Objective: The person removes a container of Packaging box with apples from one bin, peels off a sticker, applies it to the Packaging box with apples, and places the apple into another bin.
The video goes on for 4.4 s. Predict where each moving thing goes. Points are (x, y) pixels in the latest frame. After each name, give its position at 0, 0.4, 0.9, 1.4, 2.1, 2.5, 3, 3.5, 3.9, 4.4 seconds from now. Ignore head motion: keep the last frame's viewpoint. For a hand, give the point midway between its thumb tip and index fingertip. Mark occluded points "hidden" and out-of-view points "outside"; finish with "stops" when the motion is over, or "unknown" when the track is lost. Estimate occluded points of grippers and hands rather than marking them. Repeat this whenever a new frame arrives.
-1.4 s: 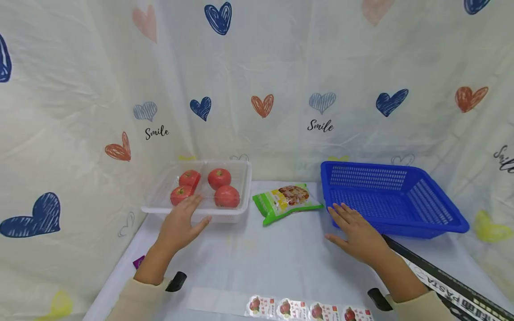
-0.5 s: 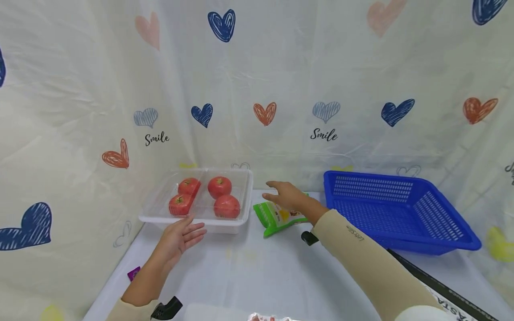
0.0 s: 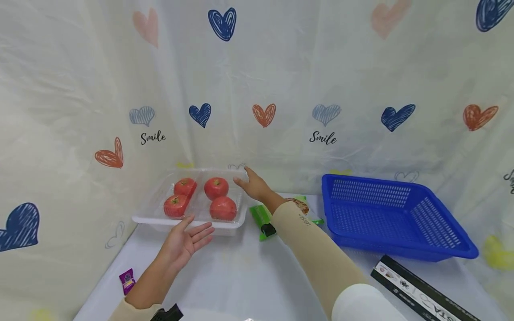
clear plastic box with two apples: (220, 198) (220, 198) (221, 192) (233, 194) (254, 198) (265, 205) (275, 212) (284, 222) (288, 233) (292, 251)
left hand: (197, 215) (197, 216) (198, 212) (208, 203) (226, 199) (235, 198) (243, 199) (252, 207) (257, 217) (261, 233)
right hand: (247, 173) (242, 175) (246, 166) (267, 168) (293, 173) (306, 188) (318, 203) (330, 218) (338, 235) (346, 258)

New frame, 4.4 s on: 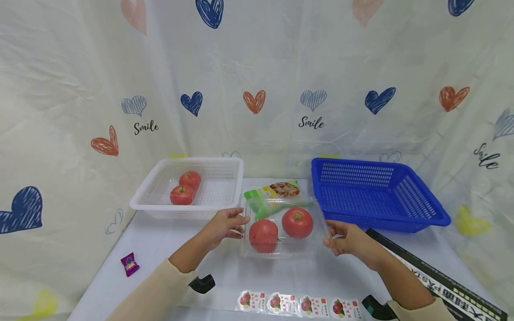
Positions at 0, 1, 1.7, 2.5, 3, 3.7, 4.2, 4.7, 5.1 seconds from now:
clear plastic box with two apples: (283, 228) (278, 241) stops
fruit label sticker: (251, 300) (251, 300) (251, 300) (251, 300) (251, 300) (251, 300) (258, 303) (272, 303) (269, 300)
left hand: (254, 214) (250, 225) (251, 228) (234, 267) (242, 299) (244, 293) (252, 299) (269, 294) (270, 295)
right hand: (332, 232) (327, 248) (327, 249) (344, 291) (340, 294) (340, 295) (330, 304) (279, 305) (269, 307)

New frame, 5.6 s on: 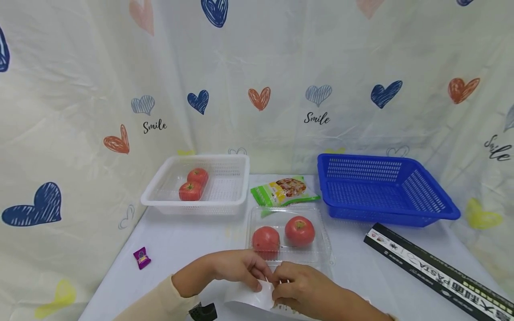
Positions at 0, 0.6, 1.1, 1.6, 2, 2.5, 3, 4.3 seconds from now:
strip of stickers on backing paper: (271, 300) (276, 299) (282, 306) stops
fruit label sticker: (279, 294) (293, 296) (303, 291) (305, 266) (298, 239) (292, 232) stops
left hand: (274, 289) (257, 293) (252, 298) (249, 243) (258, 232) stops
right hand: (281, 304) (304, 303) (319, 285) (312, 252) (303, 226) (295, 221) (292, 221) (294, 228)

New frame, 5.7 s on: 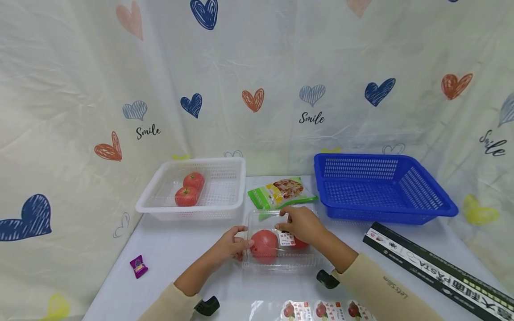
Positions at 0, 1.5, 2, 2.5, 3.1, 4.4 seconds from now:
clear plastic box with two apples: (283, 239) (284, 240) (284, 239) (285, 239) (285, 242) (289, 249)
left hand: (257, 236) (256, 236) (256, 234) (258, 215) (255, 220) (265, 251)
right hand: (285, 223) (296, 234) (312, 224) (341, 261) (337, 273) (324, 239)

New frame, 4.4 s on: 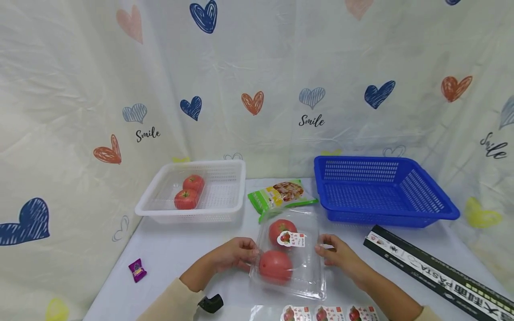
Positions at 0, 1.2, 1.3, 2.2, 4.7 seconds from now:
clear plastic box with two apples: (288, 252) (299, 252) (302, 250) (357, 199) (406, 186)
fruit label sticker: (292, 239) (300, 236) (301, 235) (355, 185) (400, 175)
left hand: (264, 254) (272, 266) (271, 263) (316, 213) (323, 199)
right hand: (324, 243) (328, 234) (329, 232) (386, 183) (428, 161)

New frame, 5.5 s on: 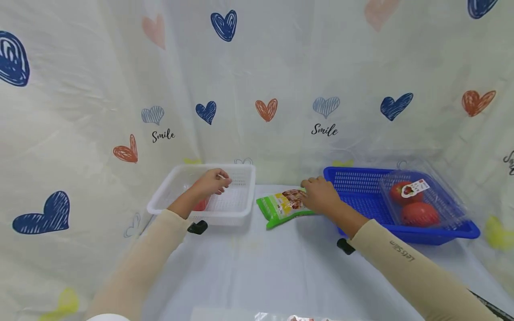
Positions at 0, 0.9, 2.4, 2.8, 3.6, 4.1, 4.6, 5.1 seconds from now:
clear plastic box with two apples: (198, 202) (203, 193) (223, 179) (235, 183) (255, 209) (272, 224) (278, 234) (282, 243)
left hand: (237, 180) (195, 179) (210, 160) (218, 163) (229, 184) (237, 203) (241, 218) (245, 235)
right hand: (309, 191) (231, 200) (248, 178) (263, 184) (291, 204) (317, 203) (327, 218) (335, 221)

